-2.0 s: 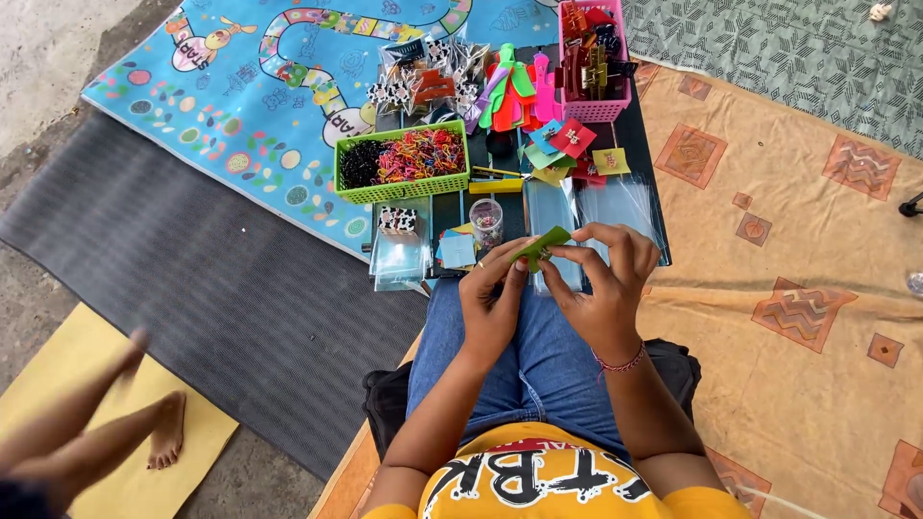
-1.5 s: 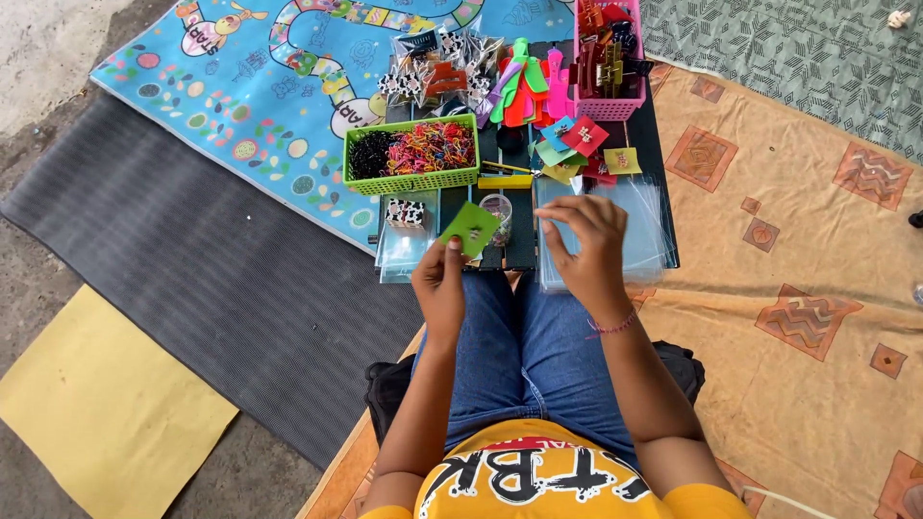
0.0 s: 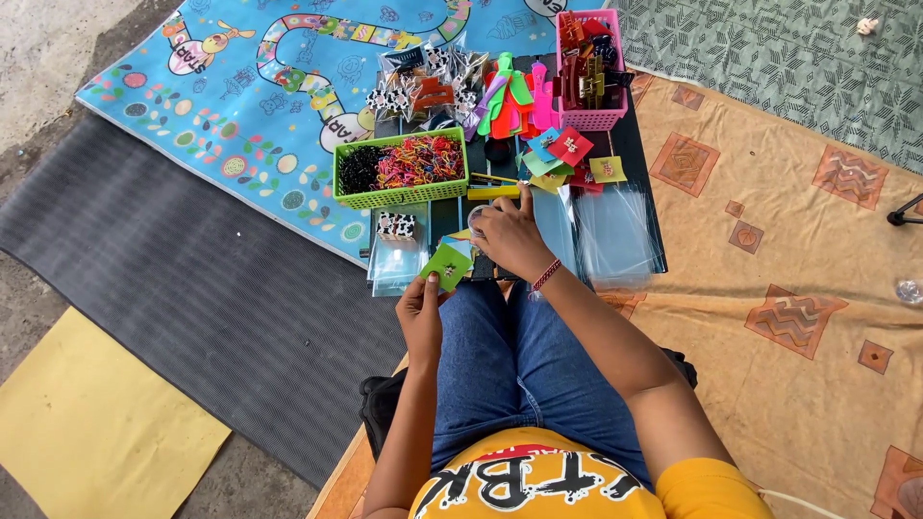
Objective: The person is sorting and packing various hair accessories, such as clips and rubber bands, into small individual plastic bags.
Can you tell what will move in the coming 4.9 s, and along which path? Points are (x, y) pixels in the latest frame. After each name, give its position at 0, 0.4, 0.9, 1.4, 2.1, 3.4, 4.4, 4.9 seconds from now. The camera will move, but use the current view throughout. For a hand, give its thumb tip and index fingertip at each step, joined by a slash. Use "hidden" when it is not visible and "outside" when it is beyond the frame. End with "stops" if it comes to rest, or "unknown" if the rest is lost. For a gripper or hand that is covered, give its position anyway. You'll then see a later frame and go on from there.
green paper card: (447, 267) (448, 267) (448, 267) (449, 266) (460, 248) (505, 257) (522, 255) (522, 256)
tiny hair clip: hidden hidden hidden hidden (483, 231) (514, 261) stops
left hand: (431, 277)/(439, 267) (432, 277)/(439, 265) (431, 276)/(438, 265) (432, 276)/(440, 267) (448, 257)/(446, 243) (498, 264)/(506, 252) (506, 268)/(514, 256) (506, 269)/(516, 256)
right hand: (474, 238)/(481, 231) (470, 233)/(475, 228) (477, 243)/(477, 230) (471, 239)/(473, 235) (488, 220)/(480, 224) (509, 263)/(511, 249) (519, 259)/(524, 260) (516, 264)/(523, 260)

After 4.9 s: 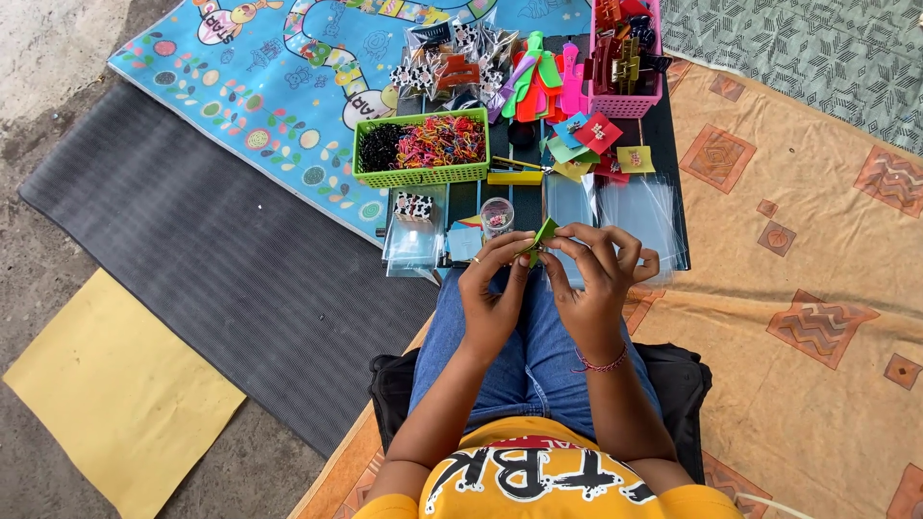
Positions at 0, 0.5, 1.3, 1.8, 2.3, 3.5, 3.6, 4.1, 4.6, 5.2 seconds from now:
green paper card: (541, 239) (541, 236) (537, 235) (536, 243) (540, 242) (543, 242) (544, 242) (543, 242) (528, 248) (555, 226)
tiny hair clip: (539, 245) (540, 246) (540, 247) (539, 244) (542, 246) (545, 245) (545, 245) (545, 249) (530, 256) (555, 227)
left hand: (524, 252)/(535, 239) (526, 254)/(536, 240) (527, 256)/(536, 242) (521, 256)/(532, 242) (522, 258)/(533, 245) (526, 261)/(537, 250) (526, 262)/(537, 250) (518, 256)/(528, 245) (522, 262)/(518, 242) (498, 302)/(501, 292)
right hand: (535, 247)/(542, 244) (536, 248)/(545, 244) (536, 244)/(544, 247) (536, 250)/(541, 245) (541, 248)/(544, 245) (543, 251)/(545, 244) (543, 250)/(545, 244) (538, 253)/(549, 228) (540, 257)/(561, 217) (570, 233)/(562, 229)

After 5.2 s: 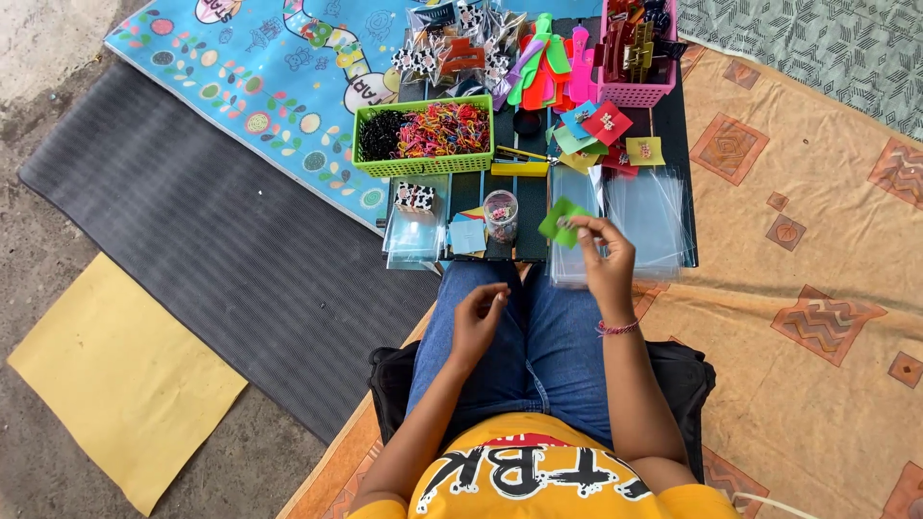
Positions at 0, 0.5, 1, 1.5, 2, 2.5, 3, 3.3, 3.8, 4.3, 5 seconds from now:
green paper card: (564, 222) (602, 114) (579, 120) stops
tiny hair clip: (564, 223) (601, 116) (579, 121) stops
left hand: (502, 296)/(505, 286) (522, 310)/(526, 305) (521, 308)/(527, 305) (522, 310)/(529, 306) (476, 251)/(471, 228) (488, 246)/(475, 231) (481, 233)/(473, 229) (479, 233)/(474, 231) (493, 244)/(474, 231) (484, 233)/(476, 233) (462, 236)/(468, 229)
right hand: (579, 227)/(571, 223) (598, 147)/(606, 119) (583, 153)/(590, 125) (571, 189)/(568, 196) (591, 224)/(580, 231) (588, 227)/(580, 231) stops

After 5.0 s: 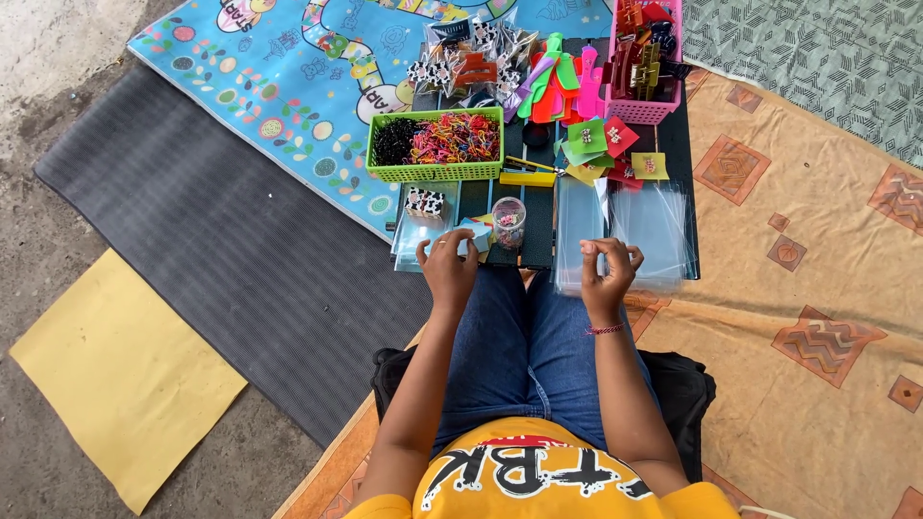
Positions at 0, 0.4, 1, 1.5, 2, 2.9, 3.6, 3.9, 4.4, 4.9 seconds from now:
light blue paper card: (464, 241) (445, 232) (498, 276) (498, 277) (497, 278) (498, 273) (498, 268) (499, 277) (505, 280) (516, 260)
tiny dark hair clip: hidden hidden hidden hidden hidden (500, 219) (509, 269) (516, 273) (523, 275) (531, 272)
left hand: (467, 242)/(473, 236) (443, 229)/(443, 222) (488, 274)/(482, 265) (489, 274)/(494, 269) (489, 276)/(494, 269) (492, 275)/(499, 266) (510, 271)/(512, 264) (515, 277)/(516, 272) (520, 281)/(522, 275) (518, 273)/(495, 231)
right hand: (588, 239)/(580, 243) (574, 234)/(565, 236) (500, 228)/(506, 226) (498, 221)/(505, 224) (494, 220)/(506, 221) (514, 224)/(506, 222) (509, 272)/(509, 264) (514, 278)/(512, 262) (524, 280)/(521, 268) (532, 276)/(530, 267)

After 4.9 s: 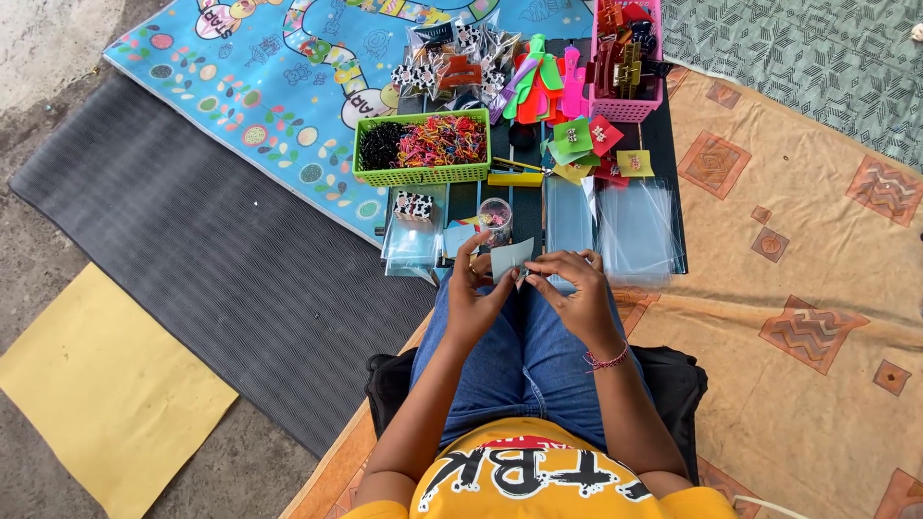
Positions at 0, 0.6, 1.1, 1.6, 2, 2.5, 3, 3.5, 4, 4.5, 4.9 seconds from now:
light blue paper card: (511, 259) (515, 251) (528, 255) (535, 259) (535, 260) (543, 265) (551, 265) (546, 264) (547, 262) (547, 266) (540, 271)
tiny dark hair clip: (525, 271) (536, 267) (539, 265) (546, 270) (548, 268) (550, 269) (554, 269) (551, 269) (552, 268) (550, 269) (545, 274)
left hand: (512, 272)/(488, 232) (510, 256)/(514, 250) (525, 258)/(526, 256) (534, 268)/(537, 267) (535, 270)/(538, 267) (537, 275)/(544, 267) (532, 272)/(540, 262) (537, 273)/(538, 267) (536, 271)/(541, 267) (537, 272)/(543, 267) (530, 268)/(537, 268)
right hand: (527, 275)/(524, 266) (535, 269)/(538, 258) (541, 262)/(538, 258) (547, 261)/(546, 266) (547, 263)/(546, 263) (552, 266)/(549, 262) (552, 263)/(552, 258) (548, 266)/(549, 265) (551, 261)/(550, 260) (552, 266)/(552, 266) (545, 272)/(545, 273)

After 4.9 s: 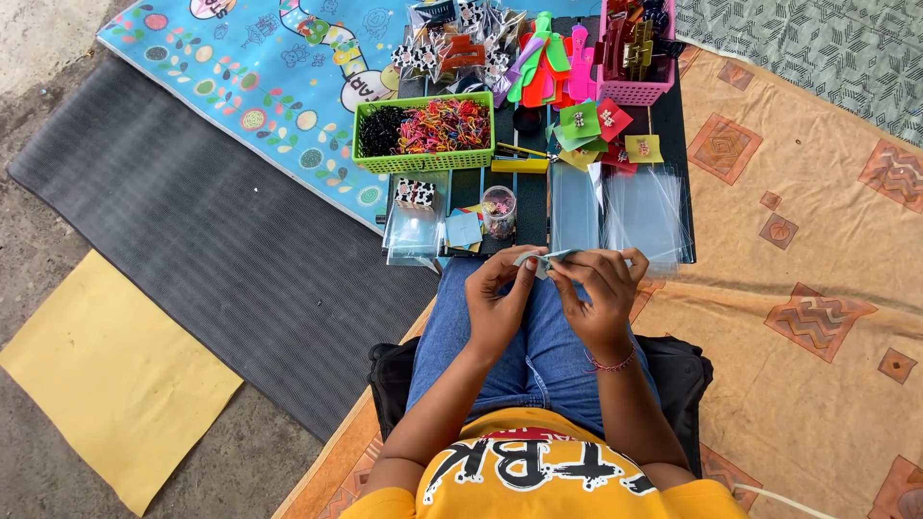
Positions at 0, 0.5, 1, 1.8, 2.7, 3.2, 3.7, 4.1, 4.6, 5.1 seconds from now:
light blue paper card: (544, 261) (549, 253) (541, 247) (544, 250) (505, 278) (509, 278) (503, 277) (494, 272) stops
tiny dark hair clip: (549, 264) (553, 260) (551, 255) (552, 256) (508, 279) (509, 281) (505, 279) (494, 273) stops
tiny pink hair clip: hidden hidden hidden hidden hidden hidden (497, 220) (503, 250) (509, 253) (508, 257)
left hand: (534, 258)/(540, 258) (533, 254)/(538, 256) (537, 258)/(542, 263) (539, 260)/(540, 261) (498, 279)/(500, 281) (502, 278)/(503, 278) (494, 274)/(497, 282) (482, 268)/(489, 266) stops
right hand: (548, 262)/(549, 263) (551, 260)/(553, 257) (550, 255)/(551, 254) (550, 253)/(555, 248) (528, 226)/(519, 220) (477, 198)/(501, 219) (498, 222)/(504, 217) (503, 252)/(508, 246) (511, 258)/(505, 247) (509, 259)/(510, 250)

